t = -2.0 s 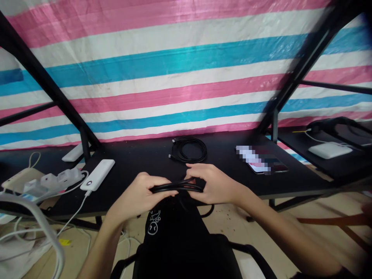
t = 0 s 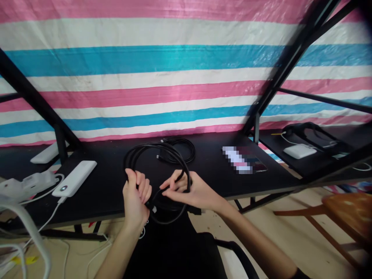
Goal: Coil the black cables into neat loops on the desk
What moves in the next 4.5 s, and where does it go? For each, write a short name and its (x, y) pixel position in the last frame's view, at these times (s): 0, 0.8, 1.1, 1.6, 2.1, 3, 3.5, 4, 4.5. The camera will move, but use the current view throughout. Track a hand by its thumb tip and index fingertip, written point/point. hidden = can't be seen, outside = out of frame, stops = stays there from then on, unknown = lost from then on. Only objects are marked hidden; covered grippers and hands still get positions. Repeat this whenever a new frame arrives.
thick black cable: (158, 180) (168, 181) (167, 181) (169, 186) (171, 161) (153, 94) (137, 48) (179, 68) (169, 125)
left hand: (130, 165)/(140, 186) (151, 181)/(142, 170) (173, 191)/(172, 175) (148, 177)/(144, 170) (141, 179)/(140, 179) unknown
right hand: (167, 196)/(172, 188) (189, 171)/(187, 164) (184, 179)/(183, 168) (187, 179)/(181, 174) (210, 130)/(202, 127) (214, 97)/(236, 104) (272, 68)/(289, 84) (251, 30)/(245, 66) (183, 18)/(182, 55)

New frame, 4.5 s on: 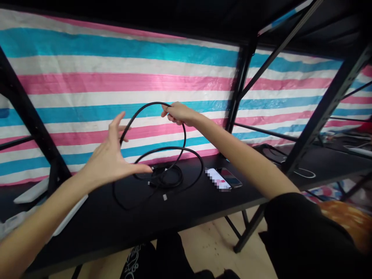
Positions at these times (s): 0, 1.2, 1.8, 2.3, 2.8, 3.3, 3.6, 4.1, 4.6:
thick black cable: (157, 153) (135, 122) (137, 112) (139, 131) (149, 153) (148, 146) (147, 141) (158, 141) (147, 145)
left hand: (147, 164)/(125, 113) (113, 123)/(119, 134) (133, 148)/(135, 151) (120, 144)/(128, 146) (133, 135)/(139, 146) (131, 146)/(104, 127) (141, 153)/(140, 152) (123, 168)/(125, 168) (121, 162)/(127, 163)
right hand: (161, 105)/(162, 117) (160, 96)/(163, 106) (167, 91)/(171, 110) (166, 112)/(167, 130) (150, 144)/(150, 130) (164, 122)/(167, 131) (168, 120)/(169, 132) (168, 118)/(169, 125) (166, 117)/(164, 126)

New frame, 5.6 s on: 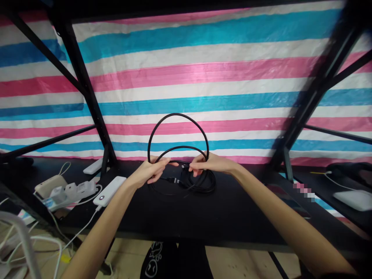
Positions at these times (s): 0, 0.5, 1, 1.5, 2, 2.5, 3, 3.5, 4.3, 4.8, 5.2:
thick black cable: (178, 153) (177, 166) (160, 167) (182, 169) (199, 167) (199, 169) (192, 170) stops
left hand: (171, 159)/(175, 167) (162, 157)/(161, 164) (161, 157)/(162, 167) (165, 156)/(163, 163) (185, 158)/(186, 160) (184, 167)/(185, 162) (165, 199)/(167, 200) (168, 200)/(169, 196) (169, 197)/(172, 195) stops
right hand: (190, 165)/(190, 172) (194, 162)/(185, 163) (194, 176)/(205, 135) (192, 153)/(190, 158) (206, 160)/(208, 160) (210, 168)/(210, 164) (219, 203)/(218, 206) (218, 195)/(221, 191) (218, 203)/(215, 203) stops

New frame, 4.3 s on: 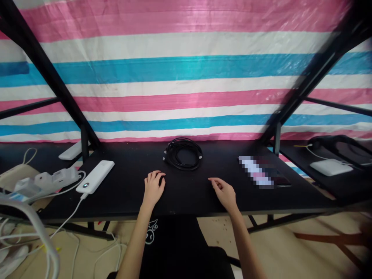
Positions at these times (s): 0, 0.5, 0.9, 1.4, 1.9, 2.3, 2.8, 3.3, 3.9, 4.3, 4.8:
thick black cable: (184, 153) (184, 153) (184, 153) (184, 153) (184, 153) (165, 155) (130, 153) (125, 149) (171, 175) (196, 202) (203, 192)
bundle of coiled black cables: (184, 155) (184, 155) (184, 155) (184, 155) (184, 155) (168, 157) (136, 156) (142, 160) stops
left hand: (163, 179)/(165, 176) (163, 179)/(166, 177) (163, 179)/(166, 177) (163, 179)/(166, 177) (166, 181)/(169, 177) (158, 175)/(157, 165) (145, 172)/(142, 164) (134, 163)/(104, 155) (152, 160)/(156, 165) (164, 171)/(166, 175) (130, 168)/(131, 174)
right hand: (212, 180)/(209, 180) (212, 181)/(208, 181) (212, 181)/(208, 181) (212, 181)/(208, 181) (205, 167)/(211, 163) (183, 159)/(185, 150) (152, 155)/(153, 155) (141, 148)/(139, 148) (180, 159)/(181, 152) (206, 167)/(203, 172) (242, 158)/(237, 159)

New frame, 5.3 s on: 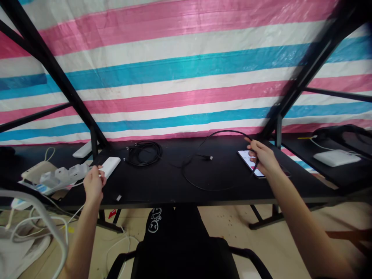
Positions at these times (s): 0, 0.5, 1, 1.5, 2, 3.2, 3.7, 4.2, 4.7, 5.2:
thick black cable: (201, 167) (194, 171) (185, 177) (183, 174) (181, 166) (172, 152) (170, 162) (176, 169) (180, 160) (174, 144)
left hand: (98, 166)/(103, 169) (124, 177)/(124, 177) (102, 165)/(106, 161) (137, 143)/(142, 142) (152, 140)/(158, 140) (145, 130)/(151, 129) (149, 139)/(158, 137) (154, 156)/(155, 160) (157, 154)/(159, 155) (142, 126)/(151, 133)
right hand: (248, 142)/(245, 140) (229, 141)/(225, 139) (222, 155)/(218, 155) (201, 158)/(197, 146) (193, 145)/(197, 134) (192, 153)/(188, 160) (182, 176)/(184, 183) (198, 166)/(198, 163) (201, 162)/(199, 159) (192, 161)/(190, 157)

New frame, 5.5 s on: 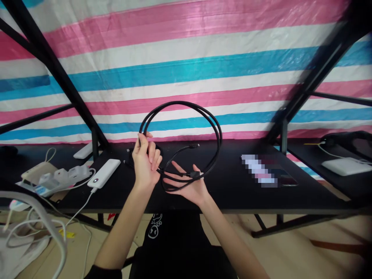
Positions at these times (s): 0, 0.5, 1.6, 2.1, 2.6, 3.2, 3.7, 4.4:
thick black cable: (181, 143) (184, 143) (189, 164) (192, 155) (179, 166) (191, 171) (200, 156) (192, 153)
left hand: (140, 132)/(152, 136) (153, 142)/(160, 152) (159, 145)/(164, 165) (167, 165)/(163, 160) (169, 166)/(168, 172) (195, 161)/(190, 166) (179, 148)/(178, 152) (187, 163)/(187, 155)
right hand: (191, 165)/(173, 163) (198, 164)/(174, 158) (186, 164)/(180, 162) (179, 173)/(173, 157) (186, 175)/(185, 174) (204, 160)/(200, 164) (223, 134)/(217, 139) (207, 147)/(205, 142)

